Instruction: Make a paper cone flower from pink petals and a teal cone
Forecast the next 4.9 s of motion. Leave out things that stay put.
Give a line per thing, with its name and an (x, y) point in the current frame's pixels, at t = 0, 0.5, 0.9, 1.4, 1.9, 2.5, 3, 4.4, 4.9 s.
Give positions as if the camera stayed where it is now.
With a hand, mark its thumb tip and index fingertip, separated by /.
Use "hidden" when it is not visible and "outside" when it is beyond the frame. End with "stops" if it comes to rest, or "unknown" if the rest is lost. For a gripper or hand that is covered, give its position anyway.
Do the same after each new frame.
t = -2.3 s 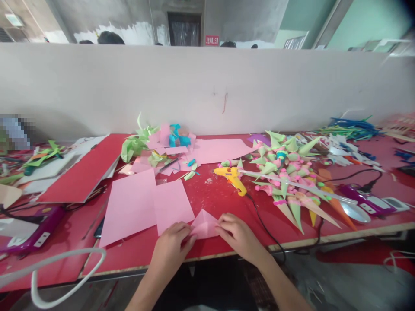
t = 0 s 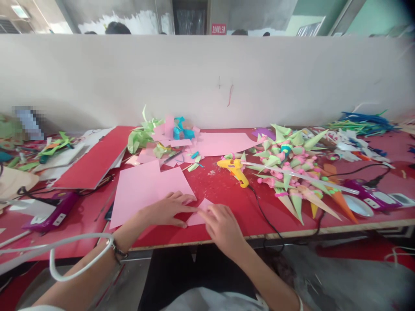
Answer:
left hand: (186, 224)/(202, 211) (185, 224)/(202, 209) (185, 226)/(202, 209) (185, 226)/(202, 208) (186, 227)/(200, 201) (185, 228)/(200, 201) (195, 224)/(202, 202) (186, 223)/(193, 209) (185, 223)/(193, 206)
right hand: (208, 219)/(198, 212) (197, 234)/(188, 227) (205, 232)/(197, 227) (231, 227)/(220, 223) (239, 221)/(232, 216) (214, 222)/(213, 204) (219, 217)/(218, 217) (226, 221)/(221, 207) (223, 218)/(218, 207)

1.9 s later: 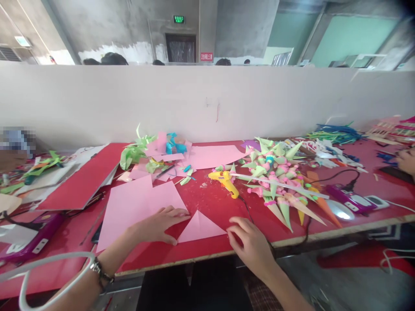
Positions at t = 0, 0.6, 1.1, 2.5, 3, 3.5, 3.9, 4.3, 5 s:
small pink square sheet: (169, 198) (165, 198) (165, 200) (165, 206) stops
left hand: (178, 244)/(192, 216) (178, 245)/(192, 215) (188, 240)/(195, 216) (179, 240)/(186, 224) (177, 240)/(185, 222) (192, 234)/(192, 215) (177, 237)/(183, 215) (171, 237)/(180, 220) (173, 235)/(179, 227)
right hand: (231, 234)/(224, 229) (208, 237)/(205, 218) (212, 231)/(210, 231) (219, 235)/(214, 220) (215, 232)/(211, 220) (208, 230)/(205, 225) stops

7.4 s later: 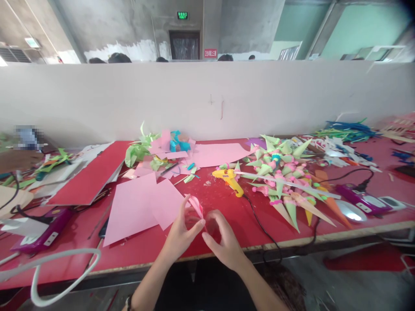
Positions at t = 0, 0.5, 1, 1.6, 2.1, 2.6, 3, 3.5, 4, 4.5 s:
folded pink paper piece: (196, 207) (204, 219) (202, 219) (200, 218) (199, 218) (195, 210) (204, 226) (207, 228) stops
left hand: (202, 219)/(191, 195) (206, 229)/(195, 196) (206, 233)/(191, 194) (204, 231)/(191, 195) (202, 230)/(187, 197) (200, 225)/(181, 199) (191, 236)/(190, 223) (195, 242)/(201, 234) (194, 232)/(192, 239) (195, 228)/(191, 237)
right hand: (206, 233)/(206, 222) (205, 221)/(200, 207) (202, 225)/(198, 212) (202, 225)/(197, 212) (205, 222)/(201, 210) (203, 224)/(199, 220) (215, 218)/(211, 222) (218, 235)/(214, 237) (220, 227)/(226, 239) (222, 227)/(225, 236)

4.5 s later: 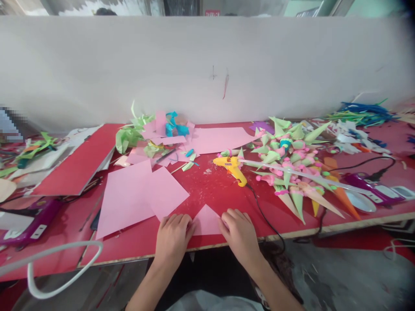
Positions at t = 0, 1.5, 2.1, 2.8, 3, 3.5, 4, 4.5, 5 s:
folded pink paper piece: (207, 221) (206, 220) (205, 221) (204, 209) (201, 208) (191, 224) (185, 233) (196, 225) (197, 207)
left hand: (194, 220)/(189, 228) (184, 233)/(198, 216) (181, 234)/(197, 215) (207, 233)/(194, 194) (207, 230)/(190, 191) (185, 227)/(183, 191) (177, 239)/(180, 208) (179, 229)/(186, 222) (185, 213)/(183, 212)
right hand: (222, 218)/(225, 227) (238, 219)/(236, 212) (215, 227)/(213, 210) (211, 214)/(205, 209) (202, 227)/(193, 215) (202, 246)/(196, 212) (211, 225)/(201, 226) (214, 217)/(209, 218) (213, 212)/(217, 216)

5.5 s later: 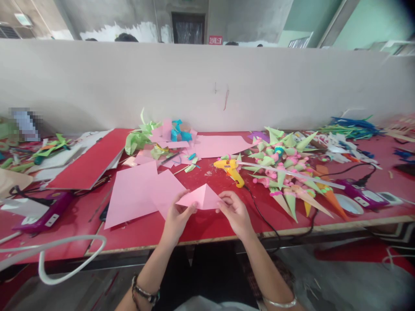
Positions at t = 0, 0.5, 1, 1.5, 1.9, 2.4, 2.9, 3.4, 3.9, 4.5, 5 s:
folded pink paper piece: (203, 198) (202, 197) (203, 203) (204, 205) (202, 210) (199, 210) (198, 210) (197, 210) (197, 211) (200, 220) (207, 208)
left hand: (197, 202)/(193, 195) (198, 205)/(201, 211) (201, 210)/(201, 214) (200, 211)/(202, 212) (204, 215)/(204, 211) (200, 210)/(201, 216) (200, 210)/(201, 213) (200, 210)/(200, 214) (198, 209)/(198, 215) (205, 219)/(203, 228) (202, 212)/(194, 227)
right hand: (218, 203)/(220, 198) (207, 207)/(206, 204) (204, 211)/(201, 212) (203, 211)/(201, 215) (201, 216)/(198, 214) (201, 215)/(196, 213) (205, 210)/(207, 210) (208, 206)/(206, 206) (210, 203)/(208, 216) (205, 213)/(211, 224) (212, 204)/(214, 215)

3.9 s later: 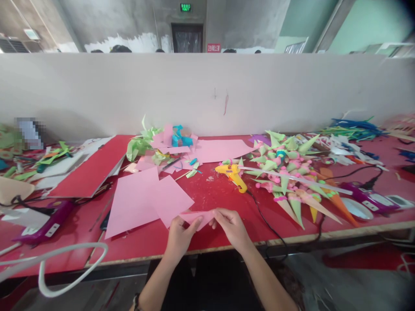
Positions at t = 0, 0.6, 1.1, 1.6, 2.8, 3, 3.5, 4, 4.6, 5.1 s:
folded pink paper piece: (200, 219) (203, 228) (210, 216) (208, 219) (210, 220) (210, 219) (208, 220) (207, 221) (208, 233) (200, 214)
left hand: (201, 217)/(201, 223) (208, 227)/(206, 237) (205, 220)/(197, 236) (205, 220)/(201, 234) (206, 220)/(201, 236) (206, 221)/(201, 236) (203, 218)/(199, 230) (201, 216)/(199, 237) (206, 224)/(201, 237) (200, 215)/(199, 213)
right hand: (213, 211)/(211, 224) (208, 221)/(214, 233) (215, 212)/(218, 223) (210, 217)/(214, 226) (208, 220)/(211, 232) (210, 216)/(212, 231) (209, 218)/(210, 226) (208, 218)/(215, 231) (209, 218)/(203, 231) (207, 222)/(210, 200)

